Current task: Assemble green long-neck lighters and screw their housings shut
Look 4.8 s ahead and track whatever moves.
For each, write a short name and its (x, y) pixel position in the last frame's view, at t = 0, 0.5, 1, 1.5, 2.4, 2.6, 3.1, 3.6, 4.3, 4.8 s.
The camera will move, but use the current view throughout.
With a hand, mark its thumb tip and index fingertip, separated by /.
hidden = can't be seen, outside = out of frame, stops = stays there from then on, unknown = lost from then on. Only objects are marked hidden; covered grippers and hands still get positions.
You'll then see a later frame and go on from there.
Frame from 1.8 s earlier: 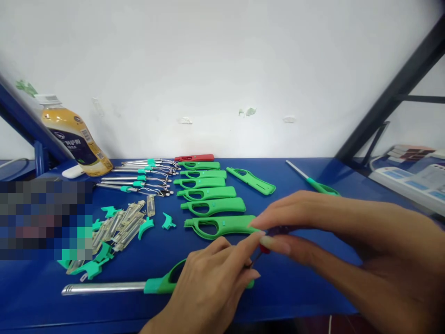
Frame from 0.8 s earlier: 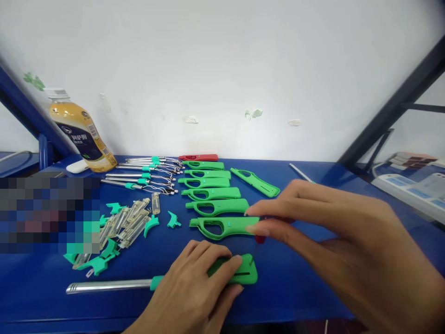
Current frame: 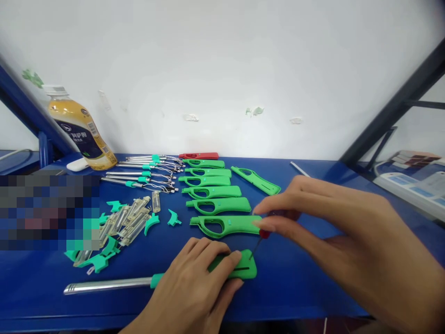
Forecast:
small screwdriver with purple and red handle: (266, 231) (262, 224) (265, 231) (278, 227) (275, 237) (270, 242) (279, 244) (276, 246) (277, 239) (279, 234)
left hand: (235, 271)/(244, 256) (235, 273)/(243, 257) (236, 271)/(244, 258) (237, 272)/(244, 257) (244, 246)/(257, 264) (247, 246)/(263, 259) (252, 248)/(265, 256) (250, 248)/(266, 254) (249, 249)/(265, 254) (249, 248)/(264, 257)
right hand: (260, 220)/(258, 220) (239, 223)/(258, 236) (255, 235)/(257, 229) (250, 234)/(290, 228) (235, 239)/(285, 247) (273, 232)/(266, 238) (271, 226)/(285, 229) (265, 227)/(298, 239) (284, 230)/(272, 224) (267, 236)/(271, 227)

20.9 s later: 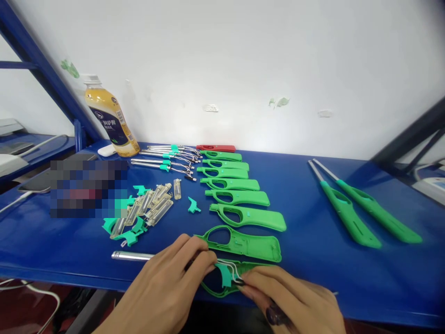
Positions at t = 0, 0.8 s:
left hand: (181, 266)/(216, 263) (195, 276)/(217, 267)

